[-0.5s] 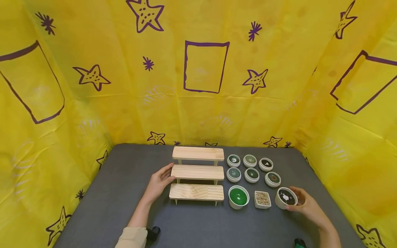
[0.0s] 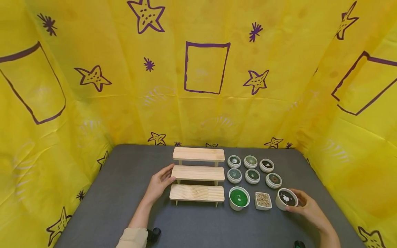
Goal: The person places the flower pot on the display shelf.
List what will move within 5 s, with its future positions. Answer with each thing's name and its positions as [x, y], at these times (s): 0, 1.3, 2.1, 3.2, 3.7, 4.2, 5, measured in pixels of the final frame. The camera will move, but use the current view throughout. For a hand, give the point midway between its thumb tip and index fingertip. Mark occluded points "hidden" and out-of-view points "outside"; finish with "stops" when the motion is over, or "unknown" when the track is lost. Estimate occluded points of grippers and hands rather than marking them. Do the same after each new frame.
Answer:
white round pot with black top: [287, 199] [248, 156] [212, 146] [185, 145] stops
right hand: [287, 200] [248, 155] [210, 144] [182, 143] [180, 143] [180, 144] [190, 141]

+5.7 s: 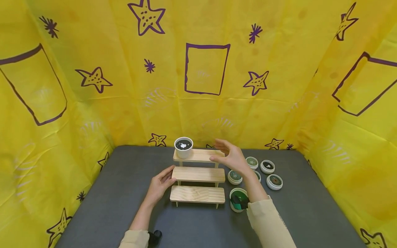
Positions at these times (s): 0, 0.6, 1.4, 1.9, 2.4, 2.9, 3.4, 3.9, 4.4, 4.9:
white square pot with pebbles: [263, 202] [263, 202] [263, 202] [263, 202] [263, 202] [263, 203] [262, 202] [263, 190] [254, 178] [237, 168]
right hand: [210, 149] [230, 161] [254, 184] [261, 195] [264, 202] [264, 203] [263, 203] [263, 191] [255, 178] [237, 169]

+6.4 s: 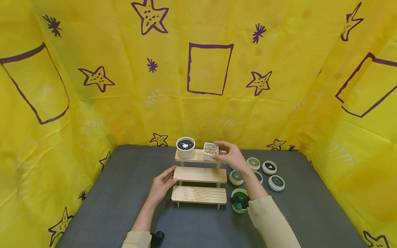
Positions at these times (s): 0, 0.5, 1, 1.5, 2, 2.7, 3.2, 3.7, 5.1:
right hand: [210, 150] [205, 148] [204, 147] [204, 147] [209, 145] [234, 157] [242, 174] [244, 191] [244, 202]

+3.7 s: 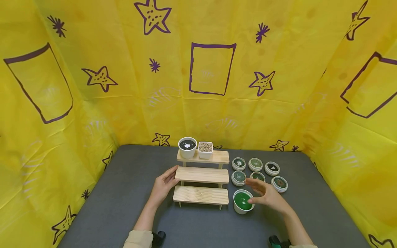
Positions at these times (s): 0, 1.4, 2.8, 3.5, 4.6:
white round pot with bright green top: [243, 201] [244, 201] [246, 184] [242, 168] [233, 154]
right hand: [246, 191] [246, 203] [248, 185] [244, 168] [234, 154]

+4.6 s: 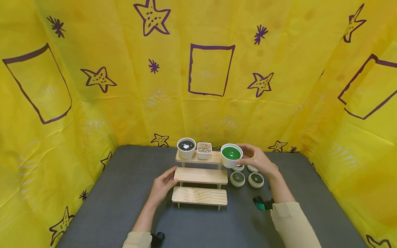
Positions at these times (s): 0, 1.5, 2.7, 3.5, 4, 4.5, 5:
white round pot with bright green top: [231, 155] [222, 149] stops
right hand: [233, 155] [223, 148] [224, 149] [245, 155] [262, 159] [275, 168] [279, 174]

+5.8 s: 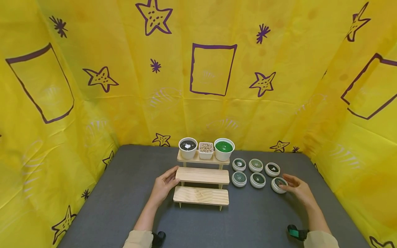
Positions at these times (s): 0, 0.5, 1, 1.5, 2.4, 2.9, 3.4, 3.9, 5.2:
small round pot with brown center: [280, 185] [280, 184] [279, 185] [280, 185] [277, 177] [265, 175] [252, 174] [238, 174] [198, 173]
right hand: [281, 182] [280, 185] [280, 186] [280, 186] [278, 178] [266, 175] [252, 175] [238, 175] [197, 174]

